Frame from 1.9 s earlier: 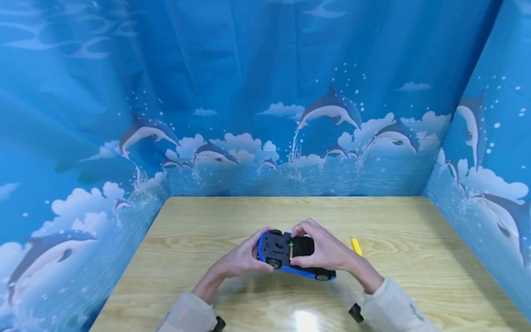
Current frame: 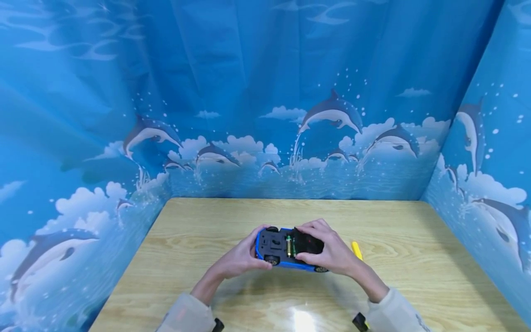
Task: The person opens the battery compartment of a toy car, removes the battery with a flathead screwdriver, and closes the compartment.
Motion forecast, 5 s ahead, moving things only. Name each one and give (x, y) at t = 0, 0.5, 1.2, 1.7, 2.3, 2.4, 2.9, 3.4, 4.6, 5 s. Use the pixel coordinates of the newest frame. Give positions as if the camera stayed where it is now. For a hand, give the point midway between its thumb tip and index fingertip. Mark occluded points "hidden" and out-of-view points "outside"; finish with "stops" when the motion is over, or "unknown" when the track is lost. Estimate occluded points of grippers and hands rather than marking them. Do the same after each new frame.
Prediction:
blue toy car: (290, 251) (291, 248) (286, 246) (285, 247) (285, 249) (284, 249) (279, 247) (277, 247) (275, 243) (275, 243)
black battery cover: (308, 243) (317, 224) (337, 211) (329, 217) (323, 222) (322, 223) (317, 228) (317, 230) (318, 234) (318, 234)
left hand: (270, 245) (265, 243) (258, 242) (258, 243) (258, 245) (257, 245) (255, 243) (252, 244) stops
right hand: (296, 242) (314, 223) (334, 211) (327, 217) (320, 222) (318, 222) (315, 227) (315, 232) (335, 223) (353, 230)

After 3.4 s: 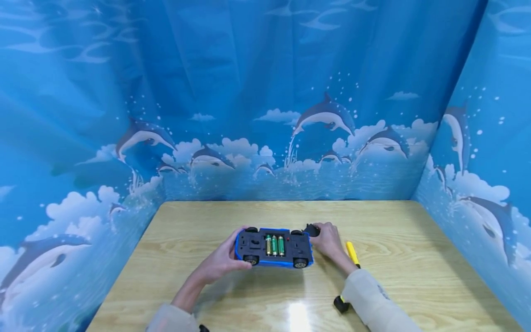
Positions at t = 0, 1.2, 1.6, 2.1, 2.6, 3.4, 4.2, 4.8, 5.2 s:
yellow-handled flathead screwdriver: (353, 255) (353, 255) (353, 255) (353, 255) (353, 260) (354, 261) (353, 263) (354, 245) (349, 231)
right hand: (310, 233) (330, 223) (347, 230) (352, 240) (352, 246) (351, 248) (350, 251) (354, 234) (350, 223)

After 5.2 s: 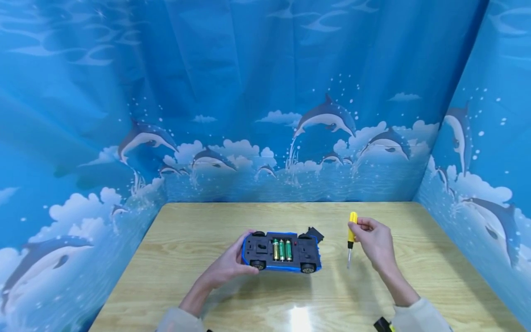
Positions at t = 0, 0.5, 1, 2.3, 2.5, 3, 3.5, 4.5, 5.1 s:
blue toy car: (281, 253) (285, 255) (289, 258) (295, 261) (295, 262) (296, 266) (298, 268) (296, 263) (293, 253)
yellow-handled flathead screwdriver: (352, 232) (340, 224) (322, 218) (300, 220) (299, 221) (296, 222) (299, 220) (312, 217) (312, 223)
left hand: (255, 250) (260, 252) (263, 254) (269, 256) (269, 257) (272, 262) (274, 263) (269, 259) (268, 252)
right hand: (352, 224) (341, 214) (323, 209) (302, 211) (300, 213) (296, 214) (298, 211) (312, 207) (314, 214)

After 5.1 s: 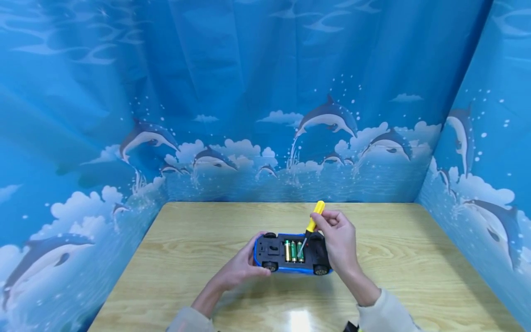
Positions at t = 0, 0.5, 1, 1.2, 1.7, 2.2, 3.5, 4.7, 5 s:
yellow-handled flathead screwdriver: (313, 223) (310, 227) (309, 230) (311, 231) (311, 235) (309, 242) (301, 274) (323, 230) (321, 230)
right hand: (315, 215) (312, 221) (311, 226) (312, 228) (314, 233) (306, 241) (297, 279) (324, 228) (321, 227)

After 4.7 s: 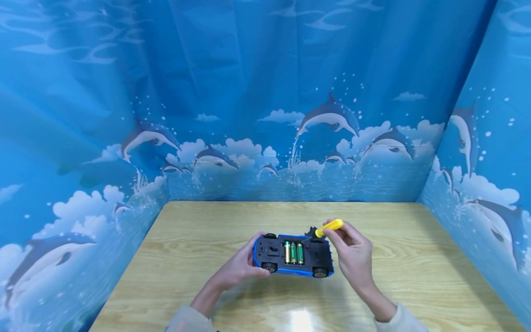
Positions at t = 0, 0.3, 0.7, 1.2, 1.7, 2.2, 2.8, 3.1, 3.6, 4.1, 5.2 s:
yellow-handled flathead screwdriver: (324, 230) (322, 230) (320, 229) (313, 222) (311, 216) (308, 213) (307, 217) (310, 217) (324, 209) (346, 210) (361, 229)
right hand: (325, 228) (322, 227) (319, 226) (312, 213) (308, 209) (304, 205) (303, 206) (307, 206) (323, 197) (345, 198) (360, 219)

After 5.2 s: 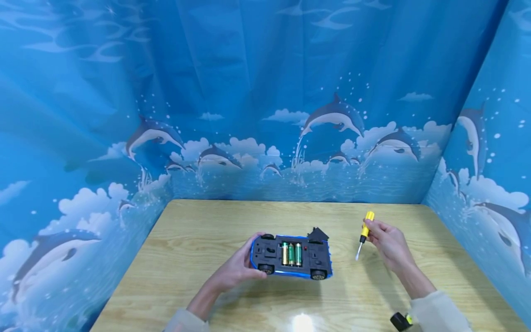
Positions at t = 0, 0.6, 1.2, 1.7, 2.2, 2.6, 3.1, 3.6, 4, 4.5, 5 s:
yellow-handled flathead screwdriver: (365, 231) (361, 241) (360, 243) (358, 243) (357, 243) (356, 244) (358, 245) (359, 251) (359, 251) (359, 251) hidden
right hand: (364, 220) (357, 231) (357, 233) (355, 234) (352, 235) (352, 235) (353, 236) (356, 231) (355, 221) (335, 221) (316, 224)

